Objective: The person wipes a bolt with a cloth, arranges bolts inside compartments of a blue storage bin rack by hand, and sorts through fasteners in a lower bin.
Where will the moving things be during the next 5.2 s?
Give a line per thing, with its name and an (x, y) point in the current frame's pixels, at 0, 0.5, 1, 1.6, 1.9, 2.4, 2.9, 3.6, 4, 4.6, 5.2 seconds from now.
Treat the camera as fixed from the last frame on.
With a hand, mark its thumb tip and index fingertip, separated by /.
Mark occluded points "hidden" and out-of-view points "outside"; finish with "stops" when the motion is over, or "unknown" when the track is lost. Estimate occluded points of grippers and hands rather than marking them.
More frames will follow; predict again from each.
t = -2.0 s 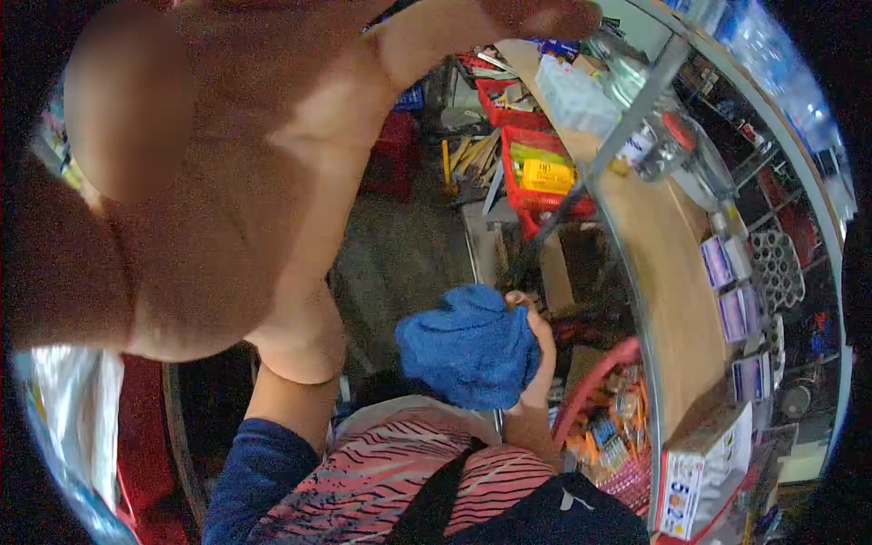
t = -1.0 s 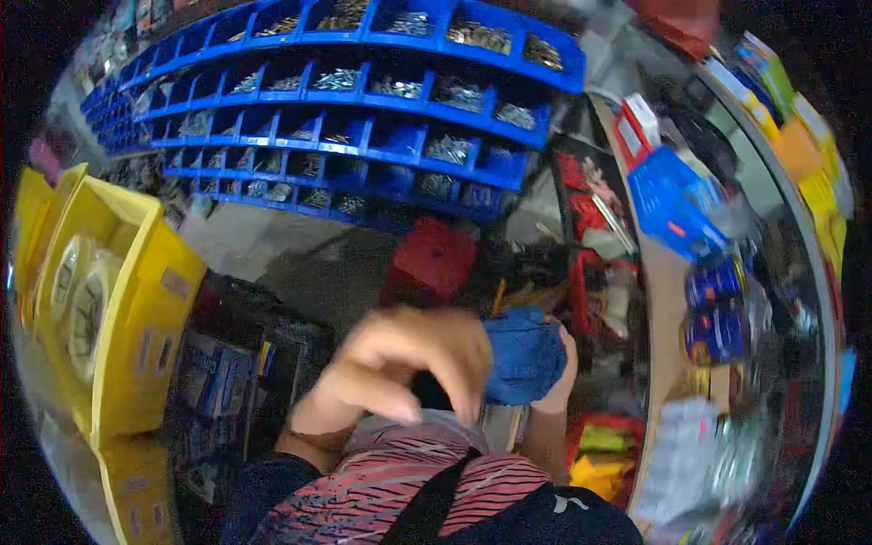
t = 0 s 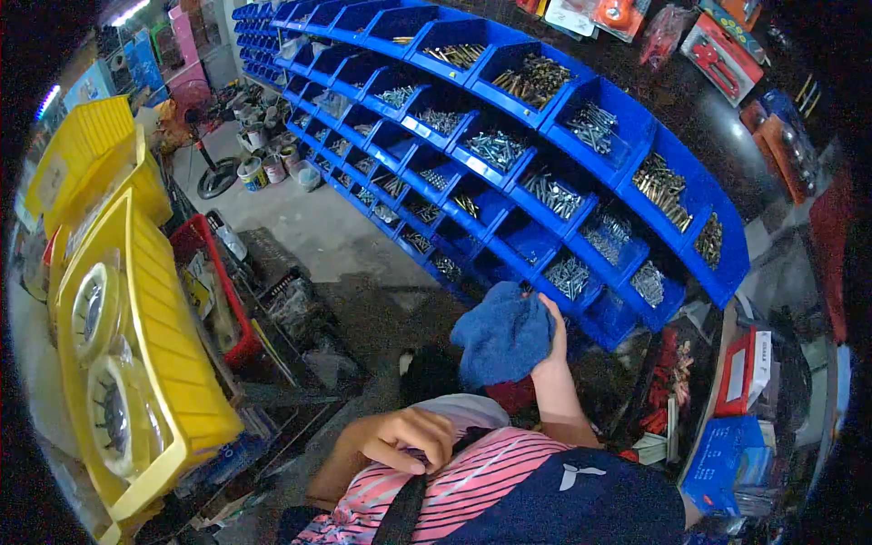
blue cloth: (503, 334) (530, 213) (585, 144) (583, 219) (575, 232) (581, 230) (576, 225) (575, 184) (561, 180) (541, 203) (566, 242)
silver hex bolt: hidden hidden hidden hidden hidden hidden hidden (575, 171) (564, 167) (594, 114) hidden
left hand: (424, 473)/(428, 472) (497, 232)/(492, 252) (537, 162)/(530, 170) (576, 92)/(583, 89) (591, 126)/(595, 126) (588, 128)/(588, 130) (589, 126)/(589, 126) (558, 168)/(557, 171) (548, 166)/(545, 168) (580, 114)/(572, 112) (589, 136)/(583, 130)
right hand: (545, 293)/(529, 294) (569, 190)/(556, 186) (573, 145)/(589, 131) (585, 203)/(605, 212) (578, 213)/(600, 225) (580, 213)/(600, 222) (581, 209)/(595, 216) (580, 166)/(596, 171) (560, 166)/(576, 166) (540, 194)/(558, 189) (570, 231)/(588, 232)

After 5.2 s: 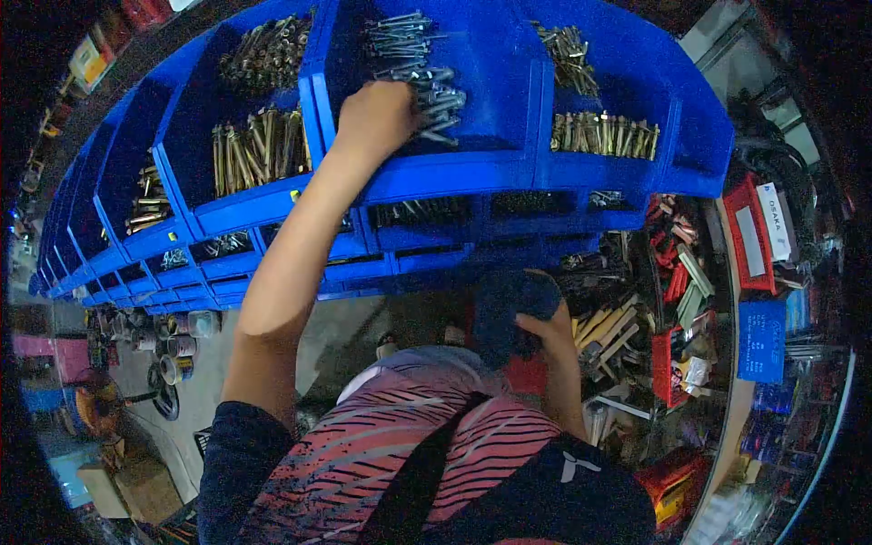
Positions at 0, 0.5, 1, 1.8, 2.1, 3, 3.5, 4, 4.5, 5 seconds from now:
blue cloth: (510, 309) (587, 282) (646, 268) (281, 257) (287, 249) (303, 226) hidden hidden hidden hidden
left hand: (419, 116)/(400, 112) (418, 124)/(410, 118) (444, 142)/(451, 107) (288, 278)/(264, 261) (313, 222)/(300, 201) (370, 265)/(366, 238) (381, 358)/(375, 352) (372, 373)/(367, 370) (351, 312)/(348, 299) (335, 192)/(319, 151)
right hand: (514, 321)/(529, 274) (593, 286)/(613, 254) (655, 287)/(683, 248) (482, 377)/(459, 358) (501, 399)/(474, 382) (516, 383)/(508, 370) (513, 363)/(502, 355) (491, 365)/(492, 363) (468, 313)/(470, 306) (418, 132)/(426, 113)

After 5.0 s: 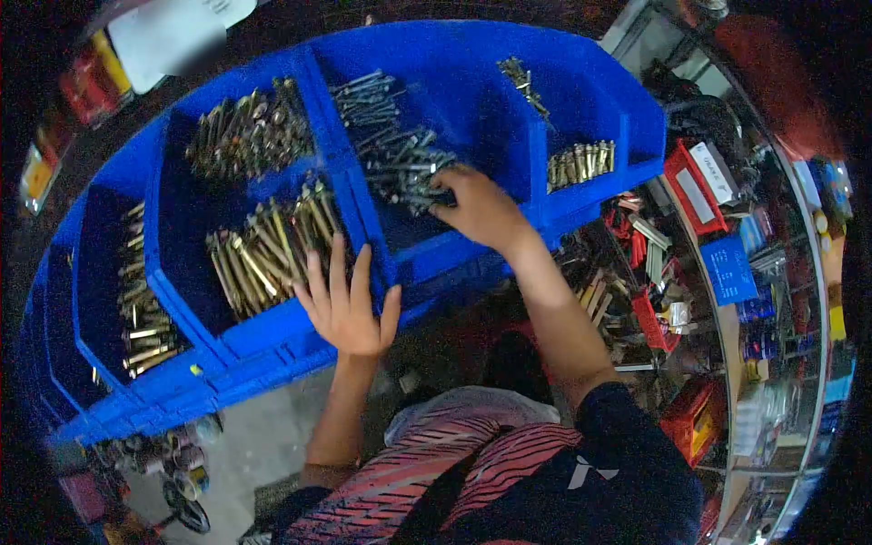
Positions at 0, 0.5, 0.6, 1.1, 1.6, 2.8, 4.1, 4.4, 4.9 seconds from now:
thick silver hex bolt: hidden hidden hidden hidden hidden (468, 200) (465, 197) (464, 195) (453, 86)
left hand: (395, 285)/(365, 249) (408, 274)/(362, 241) (406, 275)/(361, 243) (469, 234)/(473, 213) (420, 207)/(417, 202) (448, 220)/(440, 219) (450, 218)/(439, 217) (448, 218)/(440, 218) (425, 99)/(413, 89)
right hand: (439, 206)/(440, 186) (444, 209)/(448, 196) (444, 207)/(449, 195) (461, 202)/(460, 196) (489, 165)/(493, 157) (363, 121)/(366, 119) (380, 131)/(377, 122) (370, 109)/(370, 102) (426, 170)/(420, 144)

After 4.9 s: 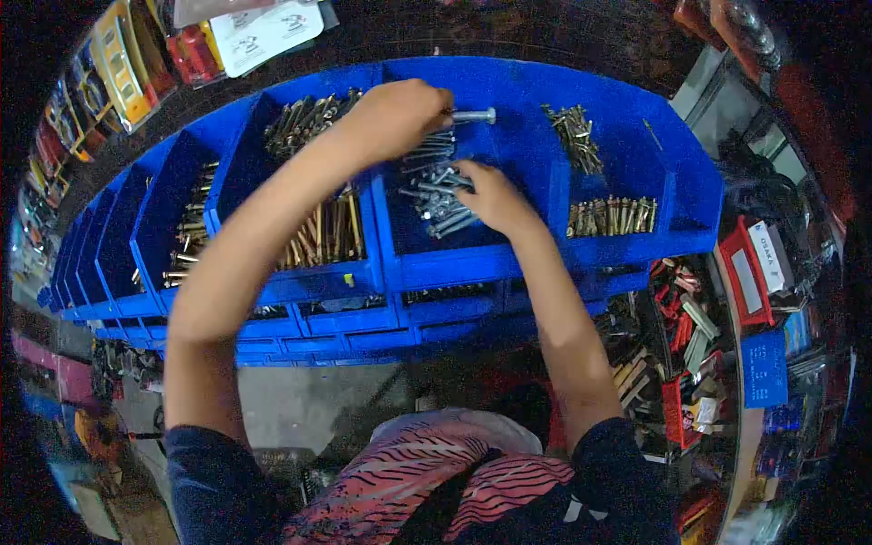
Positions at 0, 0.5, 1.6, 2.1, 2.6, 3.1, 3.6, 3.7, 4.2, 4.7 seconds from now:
silver hex bolt: hidden hidden hidden hidden hidden (440, 148) (472, 109) (471, 126) hidden hidden
left hand: (443, 124)/(437, 115) (431, 132)/(435, 127) (428, 148)/(437, 144) (426, 160)/(430, 160) (440, 186)/(441, 188) (442, 155)/(441, 144) (474, 114)/(465, 114) (468, 133)/(463, 130) (431, 147)/(439, 150) (452, 149)/(443, 133)
right hand: (454, 192)/(455, 168) (458, 190)/(463, 165) (458, 191)/(464, 166) (459, 185)/(465, 163) (464, 174)/(473, 172) (468, 187)/(472, 186) (466, 186)/(474, 187) (467, 186)/(474, 187) (468, 186)/(475, 187) (475, 185)/(473, 181)

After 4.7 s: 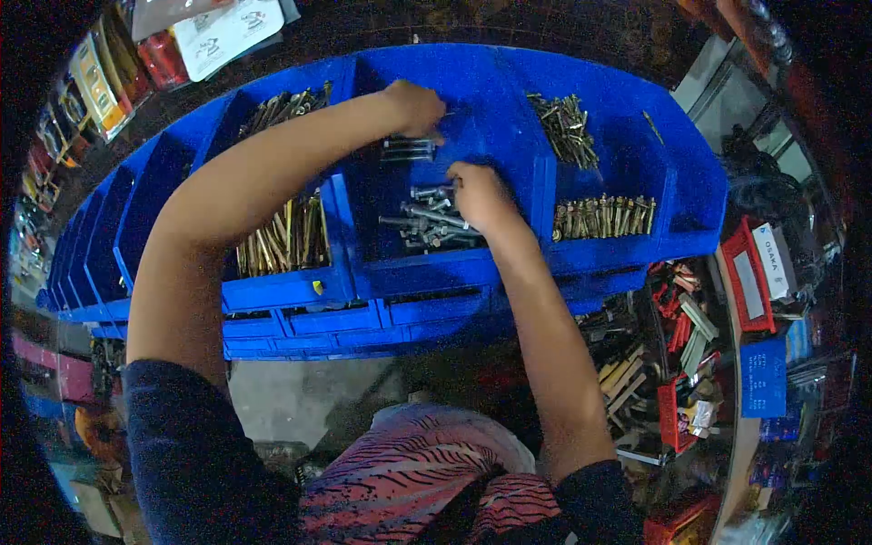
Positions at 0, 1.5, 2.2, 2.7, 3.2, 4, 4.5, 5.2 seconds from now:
thick silver hex bolt: hidden hidden hidden (342, 101) (312, 154) (315, 161) (317, 162) (395, 60)
left hand: (429, 144)/(420, 126) (445, 217)/(425, 207) (427, 204)/(427, 198) (344, 110)/(346, 101) (303, 133)/(311, 125) (307, 141)/(313, 135) (309, 140)/(315, 135) (399, 67)/(394, 65)
right hand: (454, 182)/(453, 178) (412, 151)/(405, 140) (448, 162)/(447, 164) (428, 149)/(418, 141) (428, 145)/(420, 141) (421, 151)/(418, 143) (421, 159)/(421, 141) (447, 80)/(449, 81)

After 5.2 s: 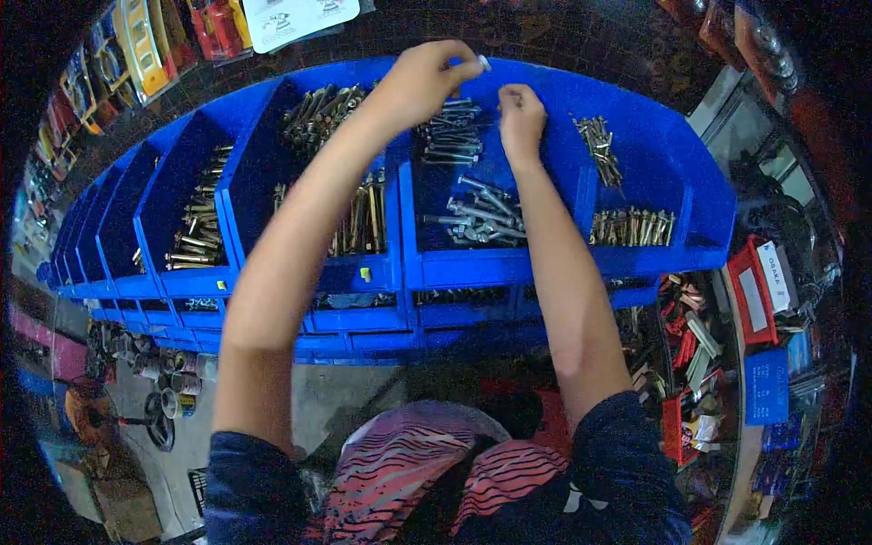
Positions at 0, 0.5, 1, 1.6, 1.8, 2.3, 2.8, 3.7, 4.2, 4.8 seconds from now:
thin silver bolt: hidden hidden hidden hidden hidden (474, 189) (475, 186) (448, 176) (437, 167) (444, 167)
left hand: (479, 71)/(470, 69) (449, 144)/(447, 137) (452, 131)/(468, 122) (460, 135)/(472, 125) (498, 182)/(490, 170) (472, 221)/(477, 217) stops
right hand: (500, 91)/(501, 92) (516, 82)/(513, 87) (509, 83)/(508, 86) (510, 84)/(508, 88) (508, 90)/(508, 92) (499, 194)/(503, 192) (513, 201)/(502, 194) (462, 179)/(457, 173) (458, 165)/(457, 161) (505, 191)/(493, 180)

